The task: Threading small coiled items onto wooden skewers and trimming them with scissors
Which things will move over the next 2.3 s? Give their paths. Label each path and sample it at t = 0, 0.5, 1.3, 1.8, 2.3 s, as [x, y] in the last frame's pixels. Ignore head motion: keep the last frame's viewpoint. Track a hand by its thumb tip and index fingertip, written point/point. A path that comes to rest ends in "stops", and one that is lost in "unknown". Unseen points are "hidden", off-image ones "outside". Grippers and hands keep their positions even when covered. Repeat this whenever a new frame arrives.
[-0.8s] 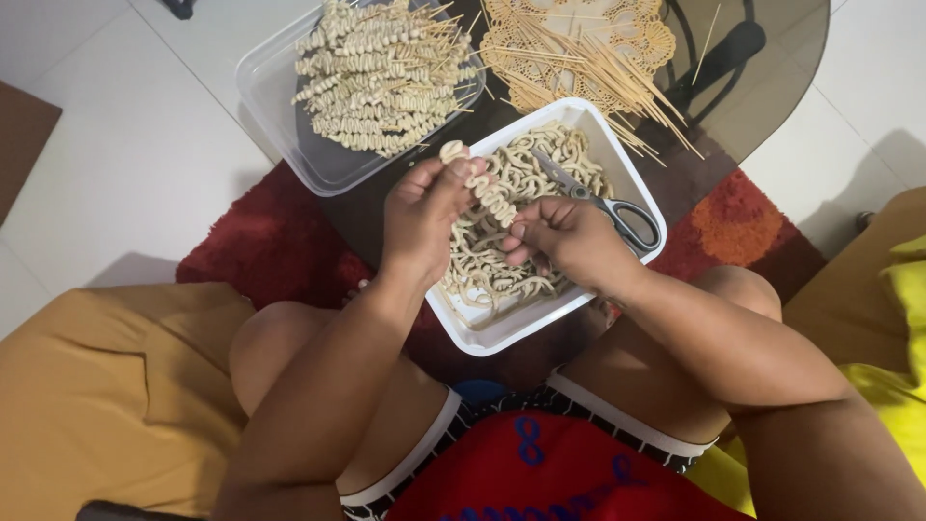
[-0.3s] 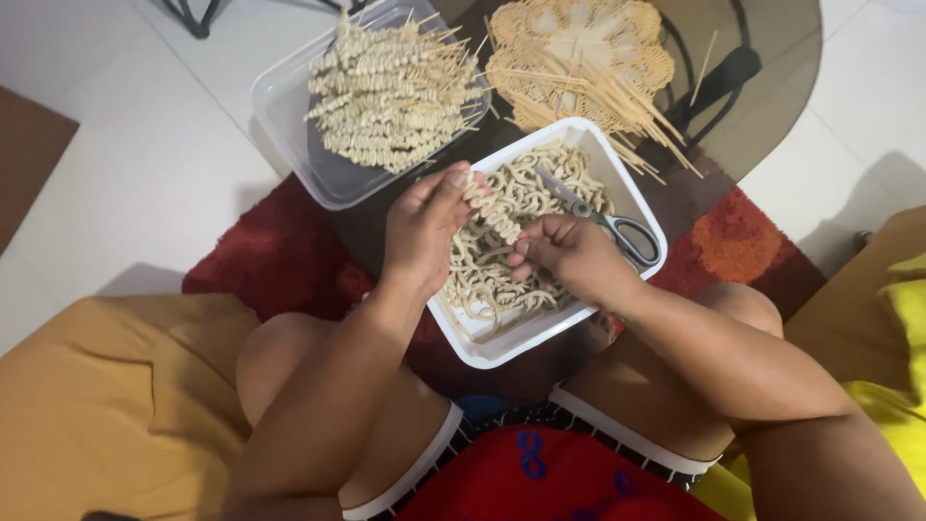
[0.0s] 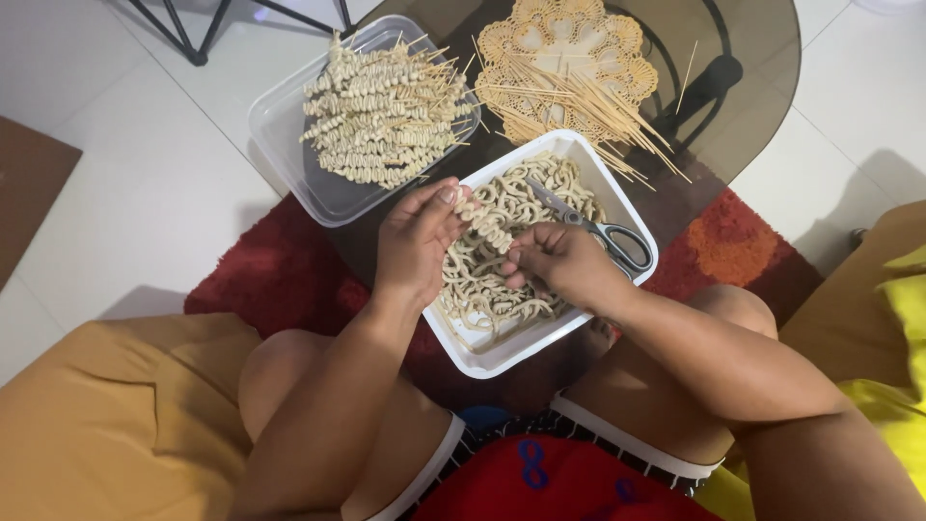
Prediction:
wooden skewer threaded with pale coiled pieces: [485, 221] [480, 211] [478, 204] [478, 211] [502, 143]
left hand: [446, 191]/[448, 178] [487, 220]/[472, 206] [507, 232]/[492, 209] [491, 215]/[477, 186] [497, 265]/[488, 235]
right hand: [514, 252]/[509, 253] [513, 250]/[507, 250] [509, 248]/[506, 251] [512, 250]/[508, 252] [527, 167]/[529, 177]

